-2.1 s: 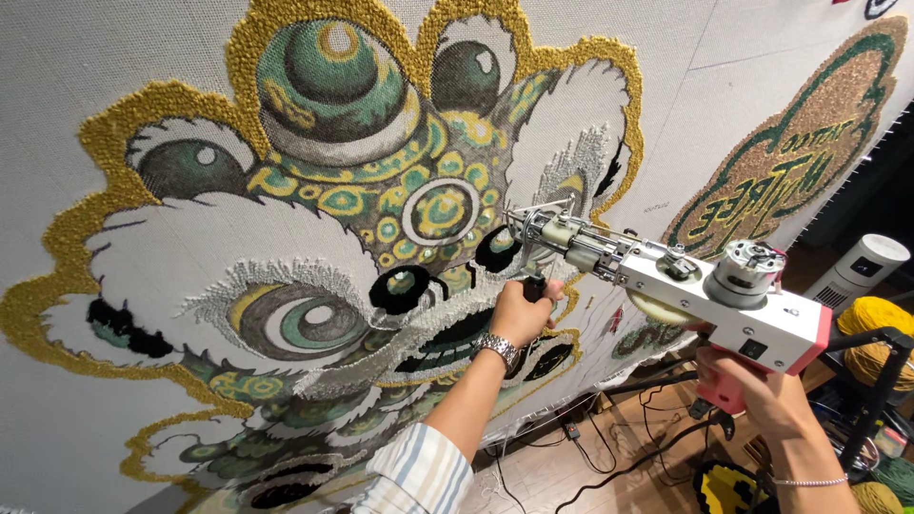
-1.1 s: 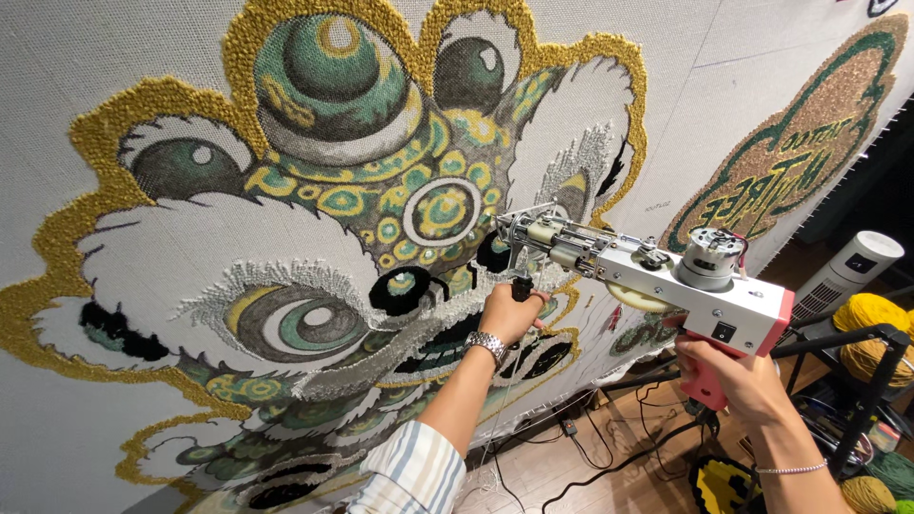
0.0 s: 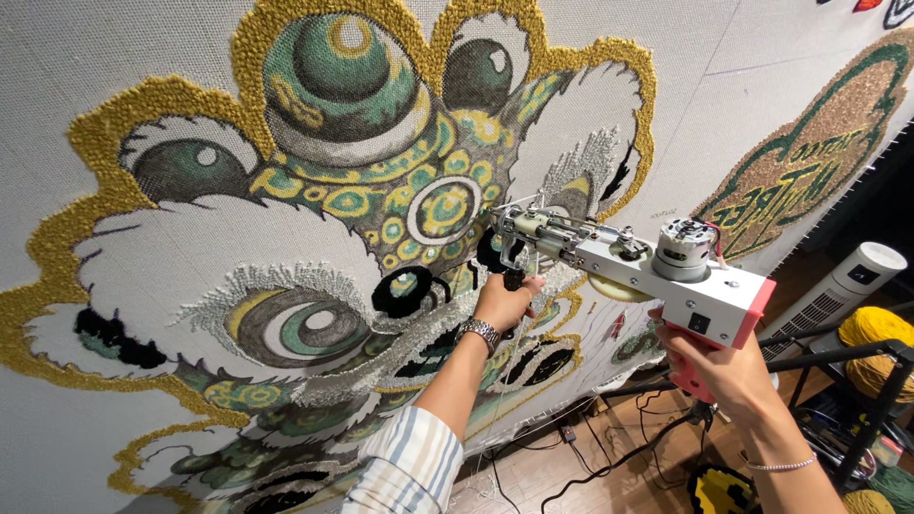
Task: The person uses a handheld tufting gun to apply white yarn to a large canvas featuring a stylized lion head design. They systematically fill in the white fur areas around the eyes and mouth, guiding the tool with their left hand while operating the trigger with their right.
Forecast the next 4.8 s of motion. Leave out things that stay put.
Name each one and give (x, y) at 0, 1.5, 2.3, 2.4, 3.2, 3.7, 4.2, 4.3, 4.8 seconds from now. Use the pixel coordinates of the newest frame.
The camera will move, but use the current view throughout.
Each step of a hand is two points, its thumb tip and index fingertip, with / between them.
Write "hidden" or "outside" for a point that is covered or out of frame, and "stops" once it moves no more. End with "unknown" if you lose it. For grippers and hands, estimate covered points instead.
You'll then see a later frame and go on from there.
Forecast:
white and pink tufting gun: (646, 274) (598, 265) (602, 266) (613, 267) (700, 291) (738, 309) (730, 322) (728, 325) (701, 323)
left hand: (543, 280)/(539, 288) (501, 239)/(509, 243) (519, 252)/(516, 243) (529, 254)/(523, 241) (569, 278)/(576, 279) (505, 232)/(491, 209) (484, 206)/(479, 196) stops
right hand: (663, 339)/(660, 320) (616, 328)/(621, 302) (619, 326)/(624, 297) (630, 326)/(641, 297) (730, 364)/(711, 333) (747, 380)/(728, 351) (748, 393)/(744, 371) (743, 395)/(735, 375) (722, 397)/(719, 383)

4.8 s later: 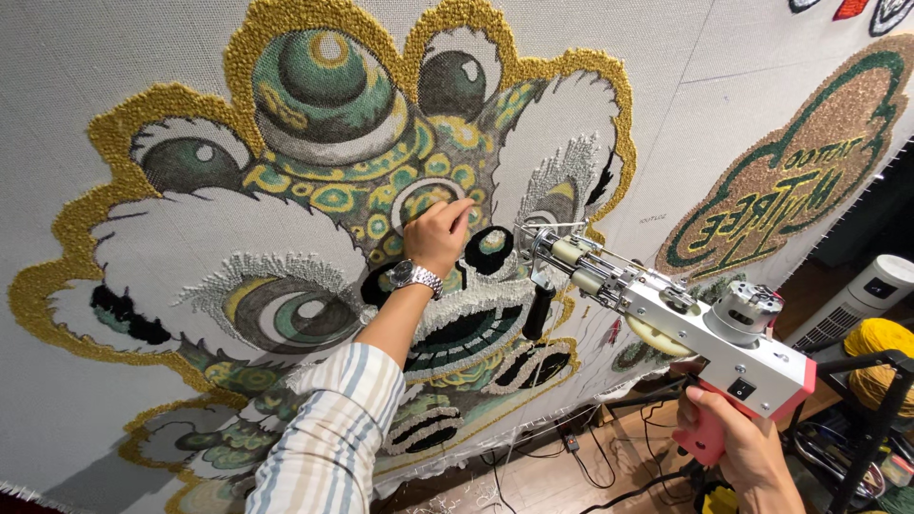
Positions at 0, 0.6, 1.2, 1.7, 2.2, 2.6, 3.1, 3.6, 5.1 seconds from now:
white and pink tufting gun: (677, 320) (638, 329) (606, 353) (617, 348) (630, 325) (629, 318) (626, 310) (621, 300) (562, 288)
left hand: (467, 212)/(469, 203) (538, 325)/(529, 304) (502, 341)/(499, 342) (520, 334)/(512, 329) (528, 313)/(524, 313) (529, 304)/(524, 312) (528, 299)/(522, 304) (527, 293)/(523, 297) (480, 254)/(500, 257)
right hand: (693, 391)/(694, 378) (660, 400)/(646, 390) (635, 420)/(627, 419) (636, 417)/(629, 412) (641, 391)/(628, 385) (639, 382)/(626, 377) (634, 373)/(624, 368) (627, 362)/(620, 359) (572, 345)/(588, 327)

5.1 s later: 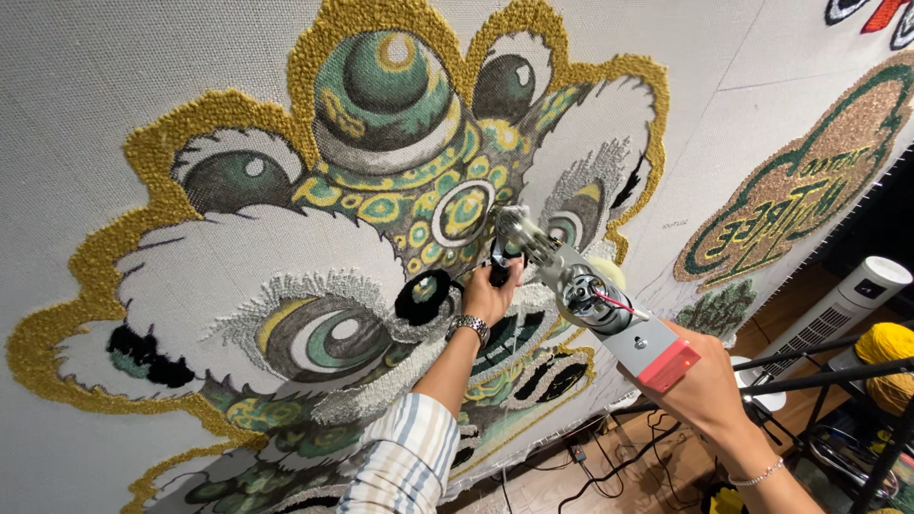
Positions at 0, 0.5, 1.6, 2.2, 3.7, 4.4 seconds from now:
white and pink tufting gun: (594, 300) (594, 301) (710, 314) (757, 327) (739, 341) (725, 342)
left hand: (499, 264)/(518, 267) (496, 262)/(519, 257) (585, 295)/(587, 300) (498, 231)/(496, 212) (505, 222)/(499, 214) (508, 218)/(504, 215)
right hand: (622, 362)/(637, 343) (617, 365)/(630, 335) (738, 393)/(721, 360) (772, 405)/(746, 377) (758, 414)/(741, 391) (748, 414)/(744, 399)

